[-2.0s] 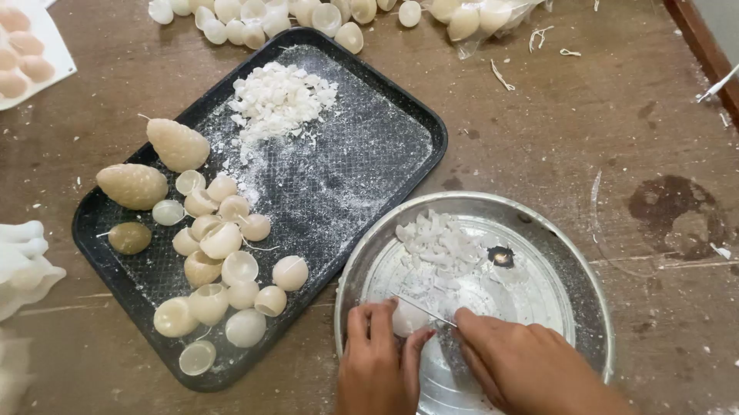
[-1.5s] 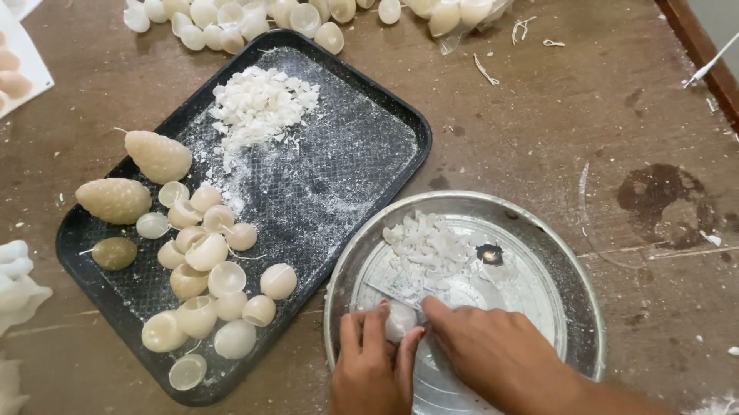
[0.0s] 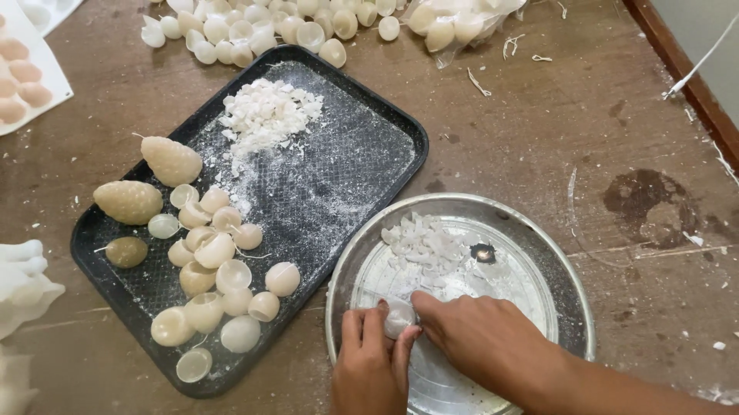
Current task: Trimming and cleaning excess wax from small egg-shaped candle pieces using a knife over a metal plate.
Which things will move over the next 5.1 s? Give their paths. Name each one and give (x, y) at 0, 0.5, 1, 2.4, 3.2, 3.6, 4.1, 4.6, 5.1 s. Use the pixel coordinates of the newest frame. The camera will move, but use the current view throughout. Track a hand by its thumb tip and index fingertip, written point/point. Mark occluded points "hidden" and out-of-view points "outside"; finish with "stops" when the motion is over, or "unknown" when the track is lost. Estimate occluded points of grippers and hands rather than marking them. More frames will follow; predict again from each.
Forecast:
knife with blue and black handle: (418, 319) (401, 300) (428, 303) (418, 317) (417, 309) (406, 302) (459, 300) (431, 300) (421, 296)
small translucent white wax shell: (398, 318) (397, 315) (393, 318) (398, 315) (397, 314) (396, 313) (401, 307) (400, 307) (400, 300)
left hand: (414, 331)/(386, 301) (414, 329)/(385, 299) (422, 326)/(373, 305) (422, 336)/(383, 294) (411, 330)/(387, 301) (408, 327)/(388, 306) (412, 327)/(387, 286) (406, 321)/(386, 288) (401, 319)/(387, 295)
right hand: (423, 322)/(436, 316) (420, 317)/(430, 310) (442, 324)/(438, 309) (441, 343)/(419, 312) (430, 334)/(422, 306) (432, 330)/(420, 307) (454, 316)/(440, 289) (437, 317)/(432, 293) (441, 318)/(427, 287)

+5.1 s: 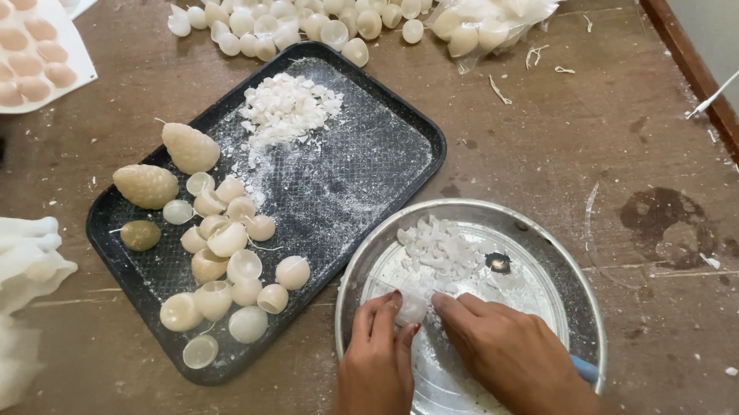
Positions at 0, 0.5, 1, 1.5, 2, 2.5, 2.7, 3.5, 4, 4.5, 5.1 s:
knife with blue and black handle: (432, 304) (427, 300) (450, 296) (445, 314) (435, 307) (438, 293) (458, 296) (475, 305) (477, 311) (466, 329) (455, 325)
small translucent white wax shell: (411, 307) (412, 309) (416, 309) (412, 310) (414, 305) (415, 305) (416, 305) (414, 319) (419, 315) (425, 314) (415, 299)
left hand: (411, 326)/(398, 301) (410, 325)/(399, 294) (407, 329)/(403, 295) (415, 322)/(395, 293) (414, 319)/(399, 299) (414, 321)/(401, 293) (409, 324)/(402, 296) (409, 310)/(401, 299) (418, 325)/(406, 297) (413, 310)/(407, 295) (391, 299)/(386, 286)
right hand: (452, 328)/(439, 295) (455, 316)/(430, 284) (439, 304)/(440, 306) (448, 330)/(450, 312) (464, 331)/(439, 293) (459, 310)/(437, 281) (461, 311)/(452, 286) (476, 323)/(476, 305) (475, 337)/(470, 297) (470, 351)/(471, 321) (457, 341)/(461, 328)

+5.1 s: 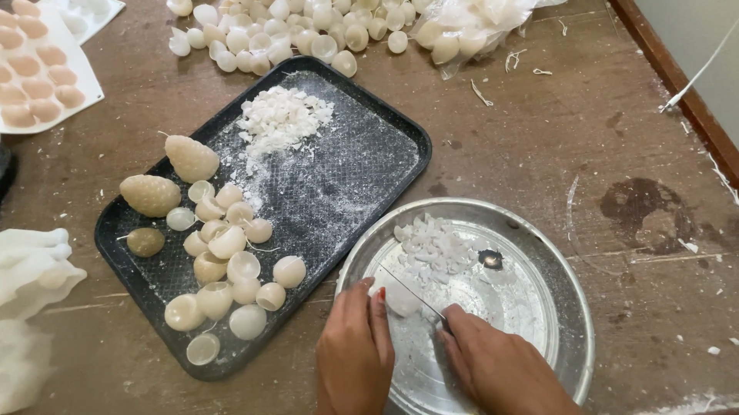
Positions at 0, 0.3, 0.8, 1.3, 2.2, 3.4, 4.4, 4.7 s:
knife with blue and black handle: (442, 319) (437, 321) (433, 322) (432, 321) (428, 331) (428, 325) stops
small translucent white wax shell: (403, 296) (401, 299) (400, 309) stops
left hand: (376, 293)/(372, 282) (373, 281)/(358, 259) (425, 228)/(422, 217) (399, 242)/(411, 202) (392, 251)/(413, 213) (378, 252)/(427, 227) (377, 259)/(433, 228) (379, 258)/(435, 232)
right hand: (444, 334)/(449, 322) (440, 338)/(447, 335) (438, 339)/(448, 330) (439, 338)/(446, 336) (438, 351)/(448, 353) (440, 348)/(445, 333) (440, 342)/(445, 330) (445, 340)/(448, 329)

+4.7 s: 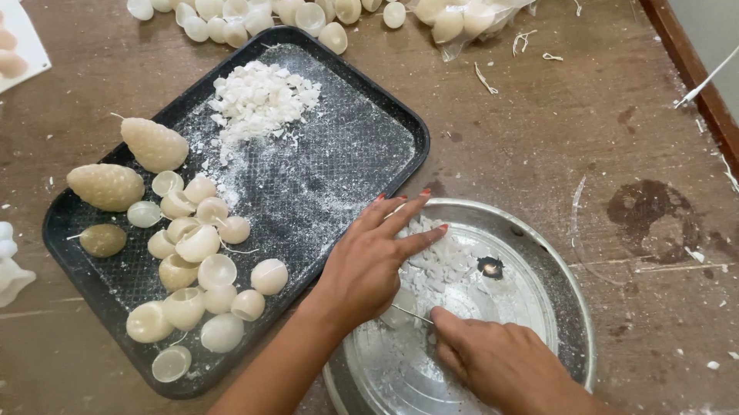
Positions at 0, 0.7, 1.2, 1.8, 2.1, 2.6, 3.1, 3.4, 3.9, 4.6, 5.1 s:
knife with blue and black handle: (432, 323) (432, 318) (451, 328) (427, 314) (424, 315) (451, 309) (504, 312) (470, 314) (449, 309) (542, 319) (448, 316)
small translucent white wax shell: (398, 309) (397, 298) (407, 298) (405, 297) (402, 297) (394, 288) (408, 273) (411, 273) (413, 274) (396, 271) (409, 280)
left hand: (380, 256)/(442, 230) (394, 233)/(422, 199) (408, 295)/(399, 254) (432, 295)/(440, 268) (433, 295)/(444, 274) (356, 256)/(411, 243) (380, 263)/(411, 246) (385, 266)/(423, 247) (388, 270)/(421, 245) (371, 262)/(405, 241) (392, 275)/(419, 250)
right hand: (446, 343)/(449, 330) (440, 345)/(444, 322) (451, 349)/(456, 336) (435, 339)/(432, 317) (432, 338)/(419, 326) (454, 319)/(441, 346) (494, 339)/(488, 306) (465, 343)/(470, 311) (452, 334)/(449, 303) (536, 355)/(528, 323) (447, 339)/(458, 312)

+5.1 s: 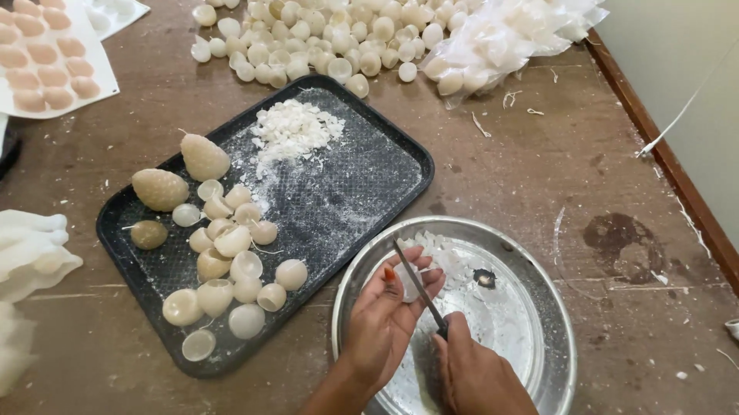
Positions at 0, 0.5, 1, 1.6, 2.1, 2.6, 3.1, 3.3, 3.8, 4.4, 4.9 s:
knife with blue and black handle: (440, 322) (450, 317) (482, 329) (522, 286) (510, 294) (459, 289) (438, 262) (433, 260) (456, 279) (508, 297) (463, 260)
small translucent white wax shell: (406, 281) (399, 276) (399, 290) (402, 322) (407, 315) stops
left hand: (393, 271)/(417, 254) (382, 263)/(408, 250) (381, 270)/(413, 269) (407, 305)/(394, 288) (398, 308)/(391, 297) (402, 309)/(396, 297) (400, 309)/(401, 305) (402, 312)/(401, 309) (403, 308)/(405, 290) (404, 307)/(403, 308) (401, 310)/(404, 293)
right hand: (438, 342)/(449, 319) (455, 333)/(448, 344) (509, 376)/(501, 326) (615, 303)/(581, 297) (598, 230)/(592, 283) (497, 213)/(511, 275) (401, 234)/(423, 289) (395, 235)/(419, 290) (472, 230)/(497, 274) (588, 243)/(591, 290) (437, 222)/(459, 276)

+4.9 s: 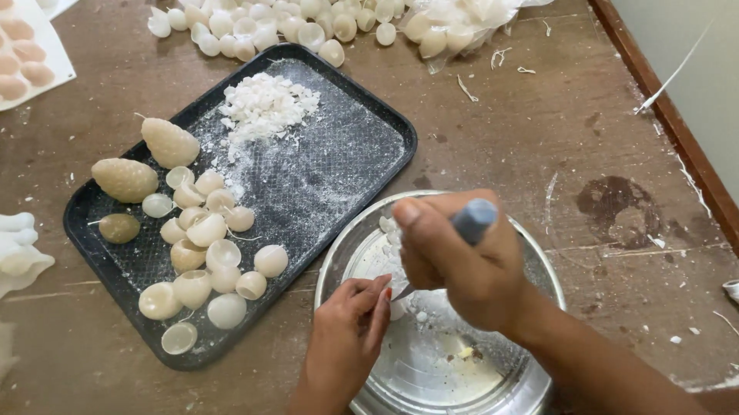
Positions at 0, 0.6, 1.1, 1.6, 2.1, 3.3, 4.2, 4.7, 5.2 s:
knife with blue and black handle: (445, 254) (377, 254) (420, 245) (495, 278) (494, 303) (463, 315) (443, 328) (453, 333) (483, 311)
left hand: (388, 297)/(392, 278) (389, 302)/(388, 287) (390, 292)/(393, 277) (390, 291)/(390, 293) (400, 292)/(401, 281) (397, 292)/(392, 279) (388, 256)/(426, 230) (419, 307)/(409, 277) (398, 312)/(380, 293)
right hand: (415, 211)/(442, 271) (322, 243)/(347, 276) (395, 211)/(420, 261) (574, 228)/(575, 271) (523, 330)/(500, 293) (486, 326)/(460, 304) (471, 350)/(461, 329) (451, 342)/(469, 354) (480, 323)/(475, 322)

